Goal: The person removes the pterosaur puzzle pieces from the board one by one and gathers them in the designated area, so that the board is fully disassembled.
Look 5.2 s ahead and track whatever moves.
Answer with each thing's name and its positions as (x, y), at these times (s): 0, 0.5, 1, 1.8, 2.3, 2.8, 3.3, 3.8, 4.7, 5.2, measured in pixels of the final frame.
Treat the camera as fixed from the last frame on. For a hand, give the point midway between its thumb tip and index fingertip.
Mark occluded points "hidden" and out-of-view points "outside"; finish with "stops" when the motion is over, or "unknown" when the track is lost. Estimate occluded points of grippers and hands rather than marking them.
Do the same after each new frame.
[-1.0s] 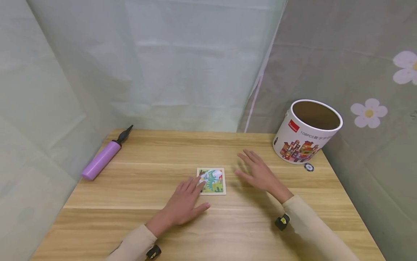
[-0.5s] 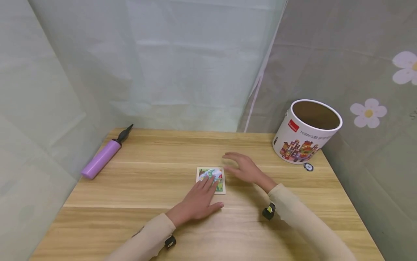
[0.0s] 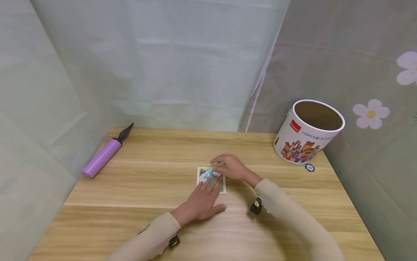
puzzle corner piece with dark tree and cloud: (204, 173) (204, 173) (204, 173) (203, 173) (204, 172) (203, 172) (227, 163) (244, 167) stops
right hand: (204, 166) (198, 168) (197, 169) (196, 171) (195, 171) (196, 167) (220, 158) (237, 163) (237, 161) (219, 159)

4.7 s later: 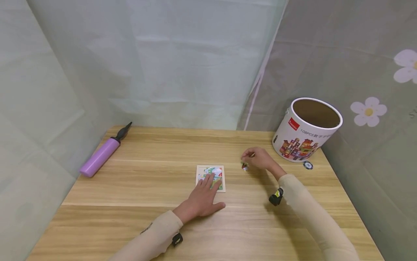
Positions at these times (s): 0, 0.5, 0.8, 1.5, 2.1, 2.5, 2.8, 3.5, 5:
puzzle edge piece with teal wing tip: (210, 170) (210, 170) (210, 170) (210, 170) (210, 172) (209, 171) (209, 171) (210, 170) (256, 166)
right hand: (236, 159) (218, 158) (206, 163) (198, 169) (200, 169) (200, 169) (200, 169) (200, 169) (248, 163)

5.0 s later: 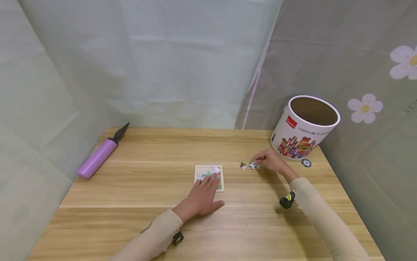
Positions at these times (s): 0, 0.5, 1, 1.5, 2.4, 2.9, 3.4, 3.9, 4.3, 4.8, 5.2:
puzzle corner piece with white cloud and red spot: (217, 170) (217, 170) (217, 170) (217, 170) (217, 171) (217, 170) (244, 162) (265, 165) stops
right hand: (246, 162) (246, 162) (230, 156) (211, 163) (208, 169) (210, 166) (237, 157) (258, 161) (259, 162) (259, 160) (244, 159)

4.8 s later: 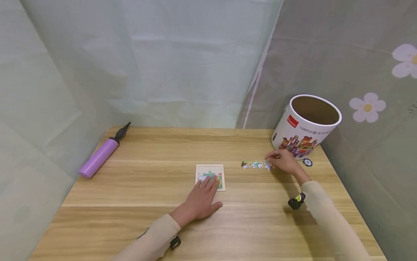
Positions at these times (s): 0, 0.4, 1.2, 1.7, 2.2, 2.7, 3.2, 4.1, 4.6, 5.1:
pale blue and white puzzle edge piece: (201, 177) (201, 177) (201, 177) (201, 177) (201, 177) (202, 177) (201, 176) (201, 176) (207, 174) (237, 169)
right hand: (260, 159) (245, 159) (205, 164) (196, 168) (194, 174) (193, 176) (192, 176) (192, 174) (197, 170) (227, 165)

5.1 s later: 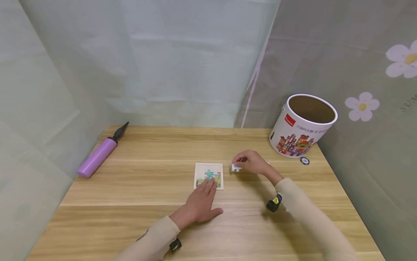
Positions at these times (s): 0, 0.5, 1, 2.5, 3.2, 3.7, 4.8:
pale blue and white puzzle edge piece: (236, 167) (246, 174) (246, 175) hidden hidden hidden (246, 175)
teal pterosaur body puzzle piece: (209, 175) (209, 175) (209, 175) (209, 175) (209, 175) (209, 174) (255, 172)
right hand: (226, 164) (236, 170) (235, 170) (199, 169) (201, 173) (201, 169) (248, 166)

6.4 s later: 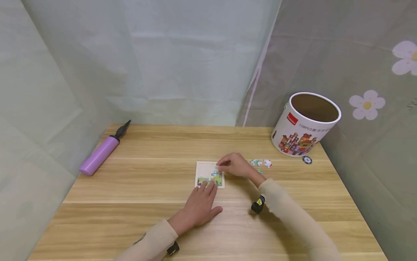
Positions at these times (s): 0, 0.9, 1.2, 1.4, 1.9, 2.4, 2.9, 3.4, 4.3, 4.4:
green and teal puzzle edge piece: (218, 174) (217, 175) (217, 174) (217, 174) (217, 175) (216, 176) (217, 175) (217, 175) (256, 169) (260, 170)
right hand: (210, 168) (207, 172) (207, 173) (207, 173) (207, 173) (208, 172) (207, 171) (208, 171) (248, 164) (253, 165)

